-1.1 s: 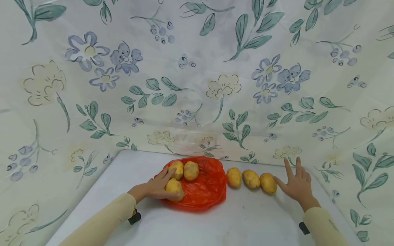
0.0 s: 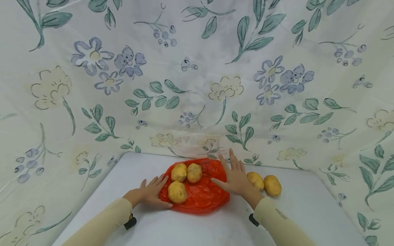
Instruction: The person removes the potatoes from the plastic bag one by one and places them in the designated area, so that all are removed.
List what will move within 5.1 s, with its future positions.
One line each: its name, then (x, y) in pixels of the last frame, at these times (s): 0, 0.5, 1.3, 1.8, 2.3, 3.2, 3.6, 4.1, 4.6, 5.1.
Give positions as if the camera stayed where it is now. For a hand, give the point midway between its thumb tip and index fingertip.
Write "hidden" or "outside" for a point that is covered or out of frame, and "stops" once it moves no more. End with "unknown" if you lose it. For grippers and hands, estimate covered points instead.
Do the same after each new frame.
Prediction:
right hand: (206, 165) (193, 166) (185, 170) (184, 171) (183, 173) stops

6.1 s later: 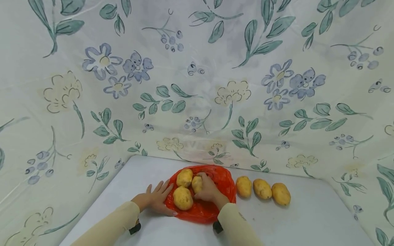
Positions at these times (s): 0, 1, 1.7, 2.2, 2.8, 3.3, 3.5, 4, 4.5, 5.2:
yellow potato: (198, 184) (200, 184) (211, 186) (223, 190) (232, 192) (243, 196) (244, 197) (246, 202) (248, 206) (246, 207)
right hand: (185, 185) (186, 182) (194, 186) (206, 188) (216, 190) (226, 192) (227, 193) (230, 198) (233, 203) (230, 204)

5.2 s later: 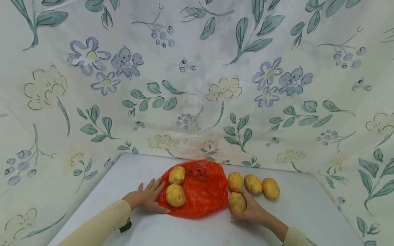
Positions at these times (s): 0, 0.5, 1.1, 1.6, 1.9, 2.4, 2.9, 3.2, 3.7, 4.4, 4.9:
right hand: (222, 200) (223, 199) (245, 183) (265, 180) (271, 181) (265, 174) (237, 167) (216, 167) (183, 175) (159, 189) (154, 197)

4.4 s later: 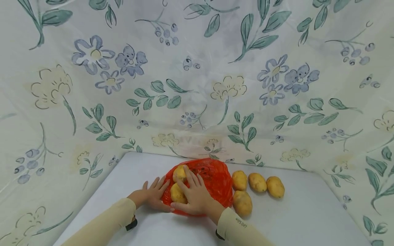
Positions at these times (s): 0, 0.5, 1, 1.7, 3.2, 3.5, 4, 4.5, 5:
yellow potato: (178, 193) (178, 193) (180, 195) (183, 201) (192, 192) (202, 190) (215, 184) (229, 182) (243, 187)
right hand: (163, 188) (159, 195) (161, 195) (166, 197) (175, 189) (184, 189) (198, 182) (212, 181) (226, 183)

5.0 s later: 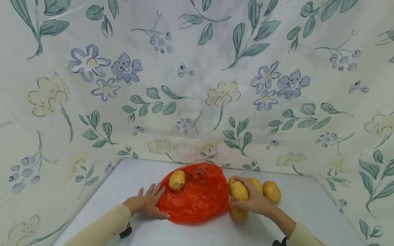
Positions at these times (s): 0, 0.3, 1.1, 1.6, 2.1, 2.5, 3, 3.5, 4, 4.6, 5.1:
yellow potato: (239, 191) (248, 192) (257, 206) (256, 206) (257, 209) stops
right hand: (222, 188) (231, 188) (241, 201) (239, 201) (251, 193) (275, 190) (277, 187) (275, 181) (251, 168) (220, 165) unknown

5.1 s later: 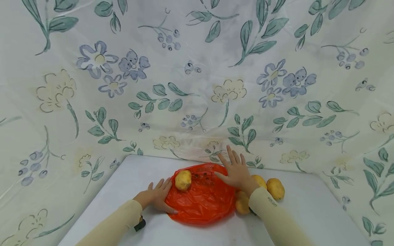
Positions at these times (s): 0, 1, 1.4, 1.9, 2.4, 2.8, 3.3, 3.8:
yellow potato: (183, 180) (183, 180) (182, 180) (183, 187) (184, 192) (213, 195) (266, 189) (281, 201)

